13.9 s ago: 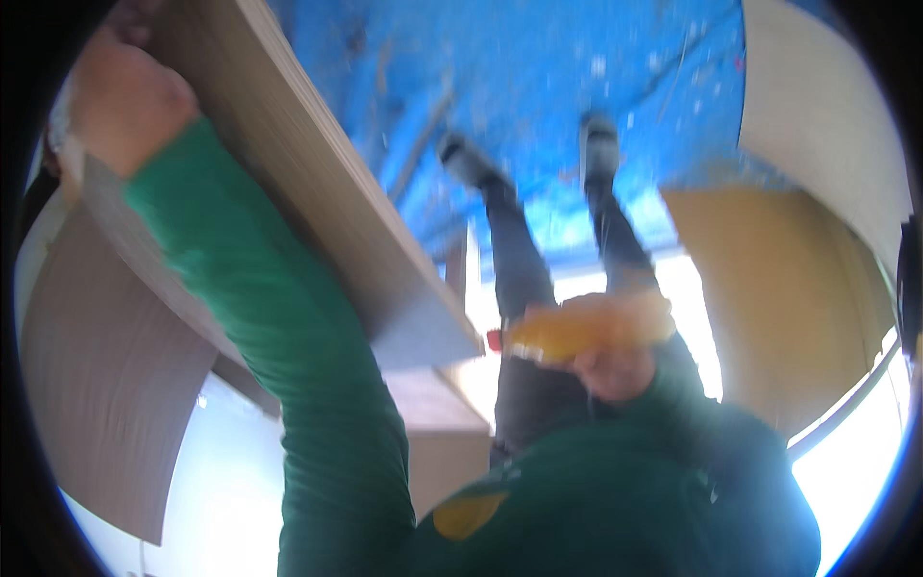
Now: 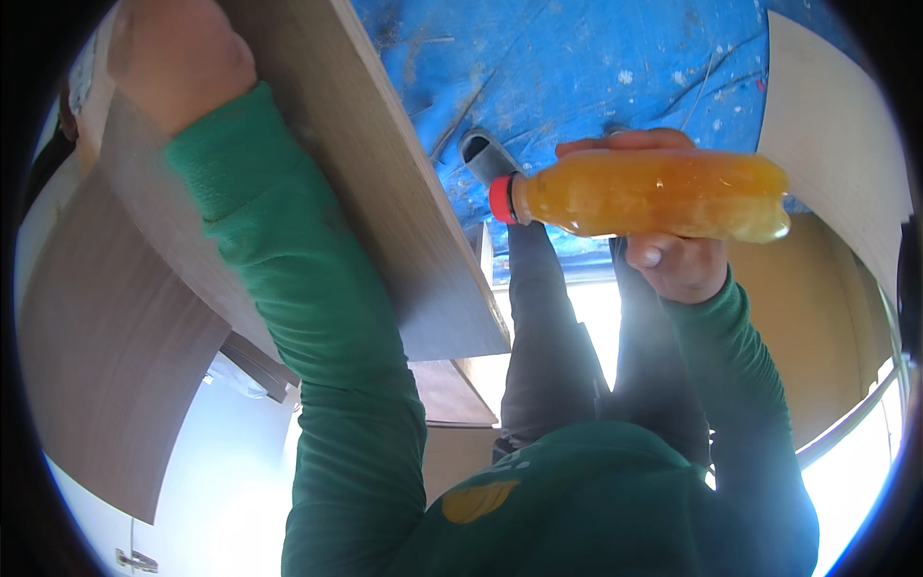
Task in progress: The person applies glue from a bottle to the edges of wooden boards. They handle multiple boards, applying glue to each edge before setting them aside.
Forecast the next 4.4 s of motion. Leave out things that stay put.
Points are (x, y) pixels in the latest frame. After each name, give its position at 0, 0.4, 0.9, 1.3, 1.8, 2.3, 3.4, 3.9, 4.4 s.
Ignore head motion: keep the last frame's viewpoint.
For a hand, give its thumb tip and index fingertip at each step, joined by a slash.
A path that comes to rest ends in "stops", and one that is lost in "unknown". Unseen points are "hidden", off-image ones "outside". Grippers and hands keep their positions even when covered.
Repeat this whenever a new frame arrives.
plastic bottle of amber glue with red cap: (646, 195) (666, 164) (578, 139) (581, 181) (590, 183) (598, 180) (594, 191) (592, 203) (587, 123)
right hand: (628, 255)/(620, 133) (592, 228)/(598, 76) (612, 123)/(557, 111) (608, 187)/(562, 150) (571, 246)/(561, 151) (578, 243)/(556, 145) (580, 235)/(555, 152) (582, 236)/(560, 182) (578, 162)/(557, 127)

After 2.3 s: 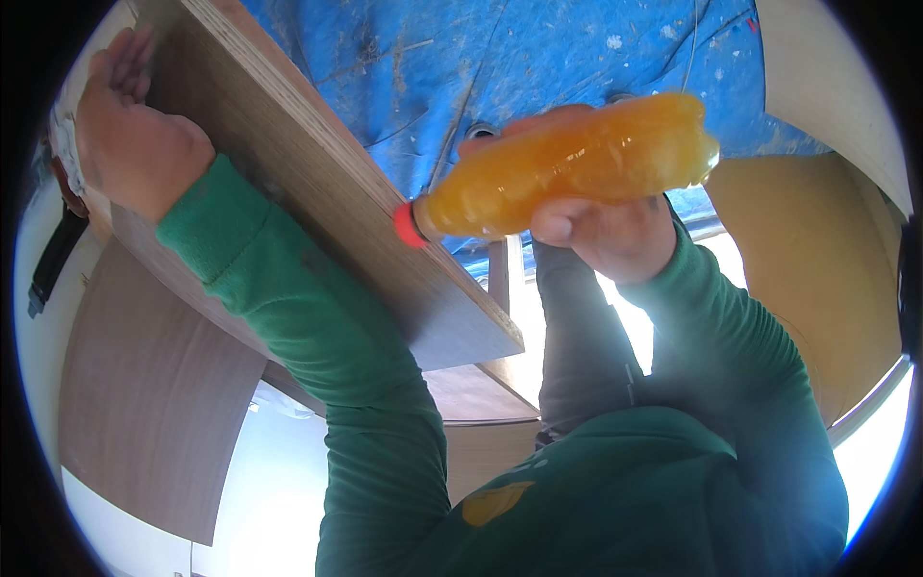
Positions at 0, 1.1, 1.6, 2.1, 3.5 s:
plastic bottle of amber glue with red cap: (562, 169) (565, 180) (572, 190) (534, 110) (549, 146)
right hand: (546, 245)/(516, 140) (551, 233)/(521, 145) (563, 230)/(538, 173) (533, 156)/(506, 123) (565, 186)/(512, 102)

